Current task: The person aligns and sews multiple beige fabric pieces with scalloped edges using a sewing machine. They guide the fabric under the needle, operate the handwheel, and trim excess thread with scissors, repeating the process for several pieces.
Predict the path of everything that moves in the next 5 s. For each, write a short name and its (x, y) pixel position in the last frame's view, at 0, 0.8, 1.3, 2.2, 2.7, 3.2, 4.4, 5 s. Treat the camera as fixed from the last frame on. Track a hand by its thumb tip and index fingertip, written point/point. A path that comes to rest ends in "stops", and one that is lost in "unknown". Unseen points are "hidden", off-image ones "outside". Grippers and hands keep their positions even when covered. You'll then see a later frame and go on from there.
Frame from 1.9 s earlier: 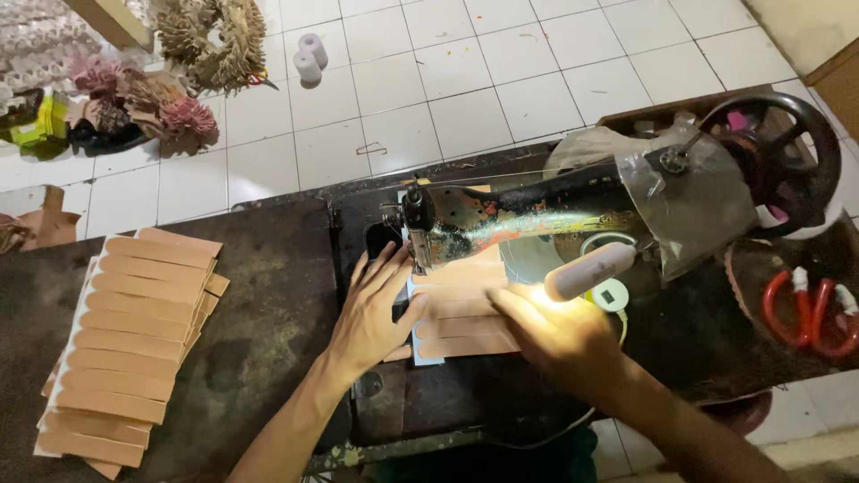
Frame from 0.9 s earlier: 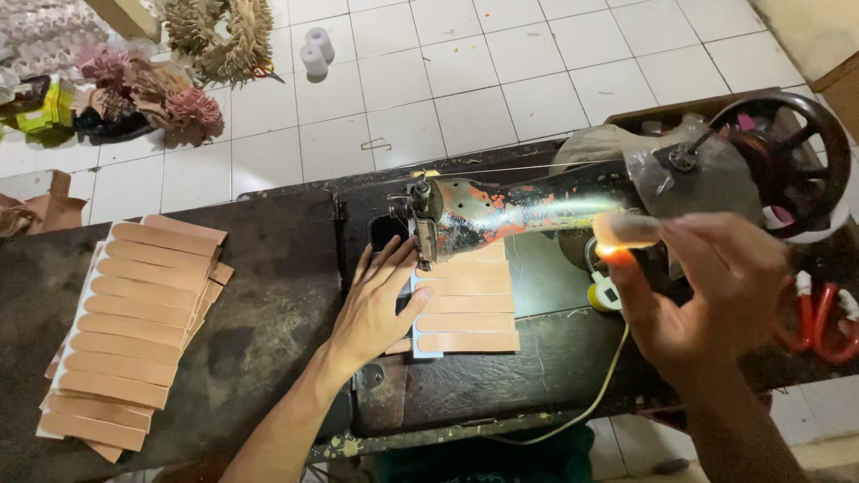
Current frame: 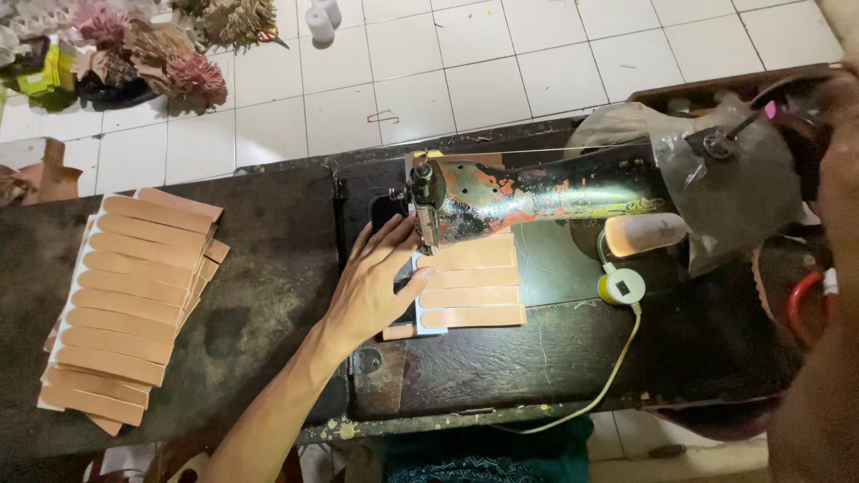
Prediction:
beige scalloped fabric strip panel: (466, 258) (468, 246) (468, 245) (426, 236) (410, 237) (386, 220) (413, 281) (431, 278)
white gooseneck LED lamp: (646, 233) (626, 282) (647, 293) stops
left hand: (427, 273)/(420, 230) (427, 266)/(420, 217) (424, 262)/(421, 219) (406, 259)/(423, 238) (399, 260)/(417, 241) (405, 266)/(412, 241) (411, 212)/(410, 166) (400, 250)/(385, 198)
right hand: (820, 103)/(824, 95) (641, 281)/(627, 238) (555, 372)/(575, 346) (506, 233)/(509, 241) (500, 249)/(505, 253) (499, 253)/(496, 255) (452, 285)/(474, 241) (472, 192)/(468, 187)

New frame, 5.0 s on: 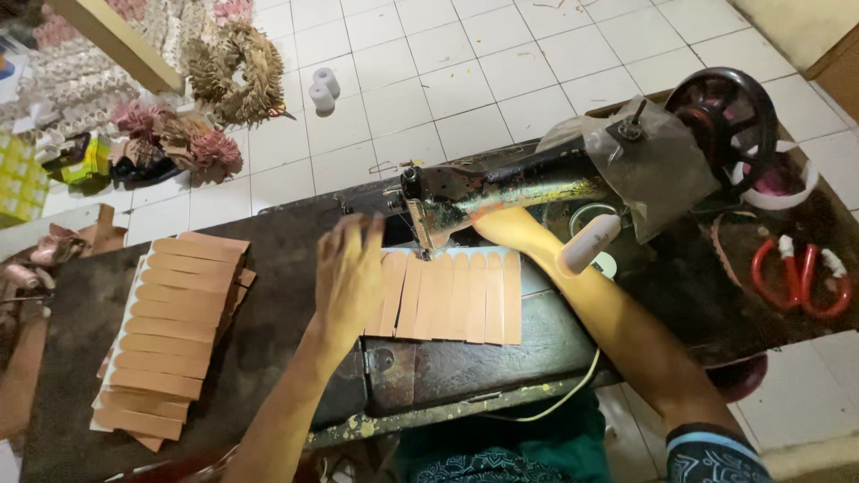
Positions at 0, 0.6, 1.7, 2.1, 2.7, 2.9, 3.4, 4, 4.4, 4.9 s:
beige scalloped fabric strip panel: (432, 294) (429, 300) (442, 288) (442, 284) (461, 264) (461, 266) (461, 270) (459, 260) stops
left hand: (401, 268)/(384, 224) (410, 290)/(417, 256) (427, 288)/(412, 253) (427, 287)/(414, 248) (437, 295)/(429, 286) (431, 285)/(415, 251) (422, 286)/(423, 246) (420, 277)/(422, 247) (419, 277)/(419, 245) (425, 282)/(416, 250)
right hand: (462, 215)/(458, 212) (483, 245)/(479, 241) (726, 107)/(719, 94) (711, 222)/(734, 206) (463, 199)/(446, 160) (467, 223)/(459, 217) (638, 320)/(628, 312) (724, 95)/(738, 72) (749, 125)/(767, 97) (473, 254)/(464, 216)

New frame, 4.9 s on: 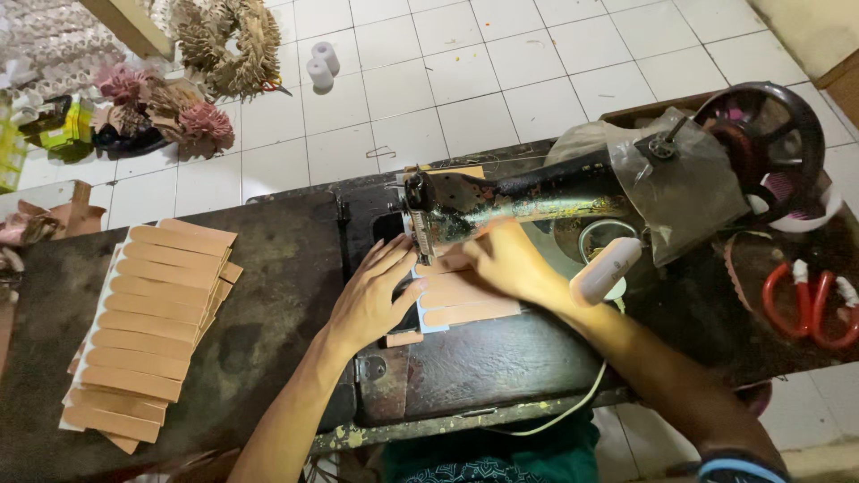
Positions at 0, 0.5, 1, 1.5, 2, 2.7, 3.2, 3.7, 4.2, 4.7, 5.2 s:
beige scalloped fabric strip panel: (460, 258) (461, 259) (459, 258) (458, 251) (457, 248) (398, 249) (396, 252) (384, 252) (375, 279) (398, 305) (413, 309)
left hand: (422, 284)/(415, 250) (422, 286)/(416, 249) (420, 285)/(421, 248) (417, 278)/(420, 246) (419, 277)/(422, 246) (414, 282)/(412, 260) (400, 278)/(413, 256) (402, 275)/(411, 259) (414, 289)/(414, 276) (429, 301)/(409, 270) (407, 266)/(411, 249)
right hand: (473, 255)/(466, 215) (477, 225)/(467, 223) (732, 312)/(711, 305) (756, 103)/(774, 91) (731, 258)/(746, 246) (485, 235)/(481, 237) (475, 245)/(471, 248) (479, 254)/(471, 255) (471, 243)/(469, 246) (457, 331)/(463, 305) (479, 328)/(480, 324)

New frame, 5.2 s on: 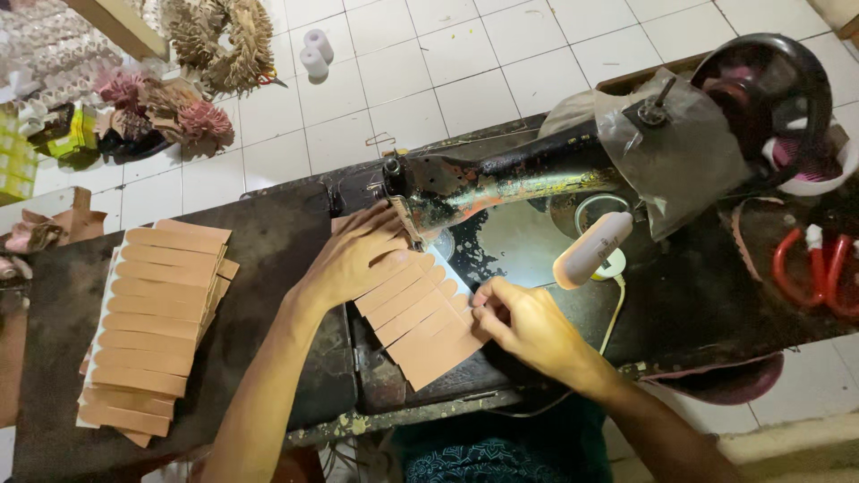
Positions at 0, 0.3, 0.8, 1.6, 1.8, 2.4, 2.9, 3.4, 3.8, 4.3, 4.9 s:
beige scalloped fabric strip panel: (411, 295) (420, 296) (435, 289) (458, 270) (458, 268) (454, 268) (460, 262) (459, 263) (459, 265) (452, 265) (454, 239)
white gooseneck LED lamp: (593, 250) (593, 250) (593, 250) (593, 250) (593, 250) (465, 229) (484, 230) (622, 213) (611, 200) (604, 210) (604, 210)
left hand: (402, 252)/(406, 235) (404, 267)/(402, 247) (406, 274)/(397, 234) (419, 278)/(406, 240) (419, 276)/(409, 239) (390, 264)/(392, 243) (395, 257)/(393, 240) (392, 257)/(392, 242) (392, 256)/(393, 243) (398, 263)/(394, 252) (419, 276)/(418, 236)
right hand: (478, 310)/(480, 306) (497, 294)/(499, 287) (508, 246)/(513, 235) (743, 92)/(749, 80) (767, 56)/(767, 48) (489, 266)/(481, 241) (517, 222)/(523, 211) (611, 202)/(652, 160) (599, 204)/(681, 142) (483, 224)/(488, 215) (516, 291)/(495, 270)

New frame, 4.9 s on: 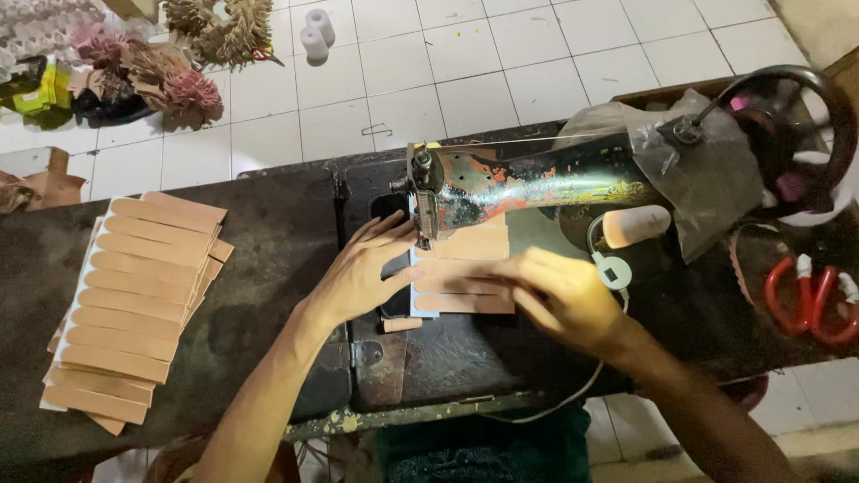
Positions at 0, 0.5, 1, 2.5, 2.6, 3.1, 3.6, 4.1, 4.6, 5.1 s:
black sewing machine handwheel: (782, 141) (772, 133) (784, 137) (782, 143) (782, 143) (782, 143) (782, 143) (782, 143) (766, 131) (764, 133)
right hand: (518, 296)/(500, 274) (787, 120)/(796, 99) (812, 152)/(831, 142) (468, 168)/(448, 140) (462, 167)/(443, 140) (459, 180)/(448, 141) (479, 221)/(481, 209) (765, 266)/(745, 257) (781, 84)/(794, 72) (775, 68)/(779, 59)

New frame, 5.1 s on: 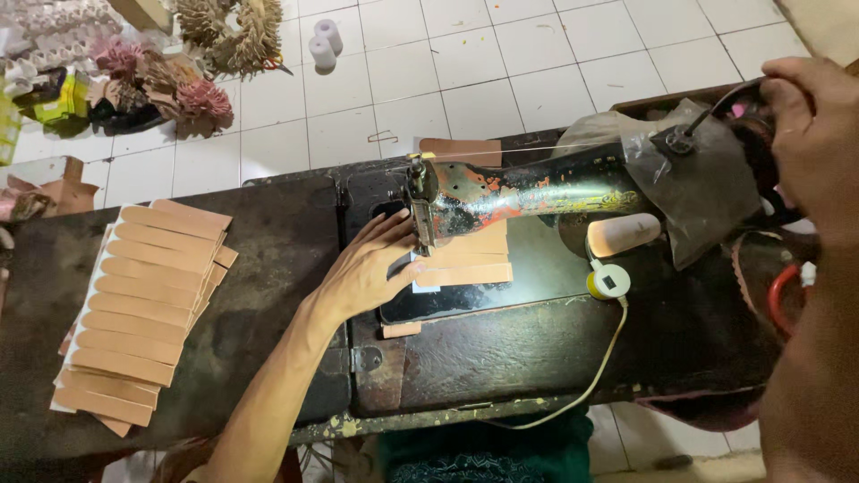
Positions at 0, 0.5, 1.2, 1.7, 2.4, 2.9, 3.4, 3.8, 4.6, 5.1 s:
beige scalloped fabric strip panel: (462, 236) (443, 236) (387, 230) (378, 239) (367, 267) (393, 308) (395, 310) (401, 319) (429, 324) (424, 321)
left hand: (420, 266)/(426, 237) (421, 268)/(416, 236) (402, 256)/(420, 248) (401, 261)/(416, 257) (407, 269)/(412, 262) (420, 292)/(408, 263) (408, 274)/(410, 253) (404, 271)/(389, 251) (394, 288)/(385, 263) (421, 292)/(424, 264)
right hand: (774, 77)/(778, 67) (485, 276)/(475, 235) (479, 236)/(480, 240) (482, 241)/(477, 241) (477, 229)/(467, 230) (470, 230)/(465, 237) (467, 230)/(461, 234) (454, 221)/(443, 202) (810, 157)/(850, 134) (819, 134)/(823, 129)

